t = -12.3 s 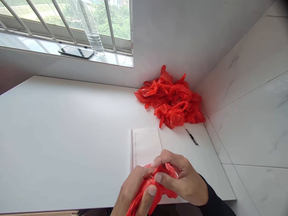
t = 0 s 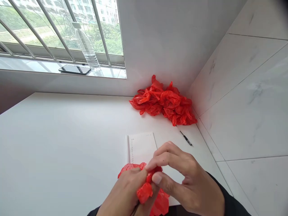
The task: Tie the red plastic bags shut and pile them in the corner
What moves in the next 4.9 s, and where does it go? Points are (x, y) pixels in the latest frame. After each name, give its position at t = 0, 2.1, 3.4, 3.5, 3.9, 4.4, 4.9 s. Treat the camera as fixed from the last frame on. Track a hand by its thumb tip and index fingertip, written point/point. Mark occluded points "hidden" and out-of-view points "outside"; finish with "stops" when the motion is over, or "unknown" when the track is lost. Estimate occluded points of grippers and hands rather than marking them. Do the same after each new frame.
red plastic bag with knotted handles: (146, 186) (141, 172) (155, 119) stops
black and clear pen: (186, 138) (186, 138) (155, 179) (153, 177) (152, 179) (159, 179) (162, 183)
black pen cap: (189, 143) (189, 143) (138, 166) (134, 178) (135, 183) (141, 188) (132, 199)
right hand: (157, 178)/(148, 171) (149, 173)/(145, 162) (148, 179)/(146, 173) (145, 182)/(142, 179) (149, 172)/(147, 181) (146, 176)/(142, 173) (144, 179)/(144, 179)

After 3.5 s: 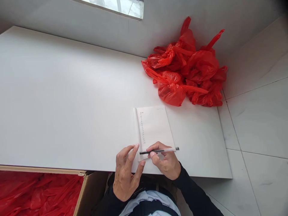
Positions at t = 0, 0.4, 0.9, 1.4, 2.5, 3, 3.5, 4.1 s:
black and clear pen: (159, 151) (158, 152) (165, 153) (168, 158) (163, 151) (163, 151) (163, 151) (166, 151)
black pen cap: (144, 153) (144, 159) (148, 162) (138, 171) (142, 161) (143, 160) stops
left hand: (140, 160)/(140, 147) (137, 165)/(142, 169) (144, 169)/(147, 165) (145, 178)/(145, 171) (142, 168)/(144, 167) (142, 167)/(144, 166) stops
right hand: (151, 154)/(148, 151) (158, 147)/(153, 154) (152, 148)/(148, 145) (149, 151)/(148, 150) (150, 146)/(147, 146) (150, 146)/(147, 146) stops

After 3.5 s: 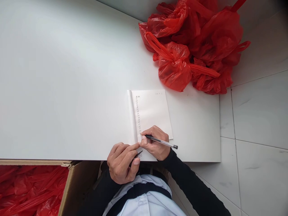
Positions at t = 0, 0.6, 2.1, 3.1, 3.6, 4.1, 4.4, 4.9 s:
black and clear pen: (160, 141) (163, 141) (171, 144) (160, 142) (167, 145) (163, 146) (160, 151) (192, 128)
black pen cap: (138, 154) (138, 154) (135, 152) (134, 151) (134, 151) (138, 151) (142, 161) (182, 140)
left hand: (136, 158)/(138, 157) (136, 157)/(138, 157) (135, 154)/(137, 152) (133, 152)/(137, 149) (134, 152)/(137, 150) (135, 153)/(139, 150) (142, 162)/(150, 161) (142, 155)/(151, 149)
right hand: (146, 137)/(142, 137) (148, 136)/(145, 136) (153, 145)/(152, 145) (148, 137)/(145, 137) (151, 144)/(149, 143) (149, 149)/(147, 149) (159, 146)/(138, 152) (186, 124)/(177, 122)

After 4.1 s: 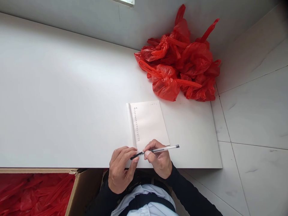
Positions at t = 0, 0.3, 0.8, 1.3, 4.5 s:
white notebook: (148, 125) (148, 125) (148, 125) (139, 118) (124, 103)
black and clear pen: (158, 150) (155, 154) (183, 133) (195, 123) (192, 119)
black pen cap: (136, 155) (140, 163) (175, 144) (190, 132) hidden
left hand: (135, 158)/(138, 154) (140, 165)/(146, 163) (141, 160)/(148, 153) (128, 144)/(136, 142) unknown
right hand: (146, 153)/(145, 153) (153, 149)/(137, 156) (178, 129)/(172, 128) (191, 123)/(197, 119) (190, 123)/(192, 119)

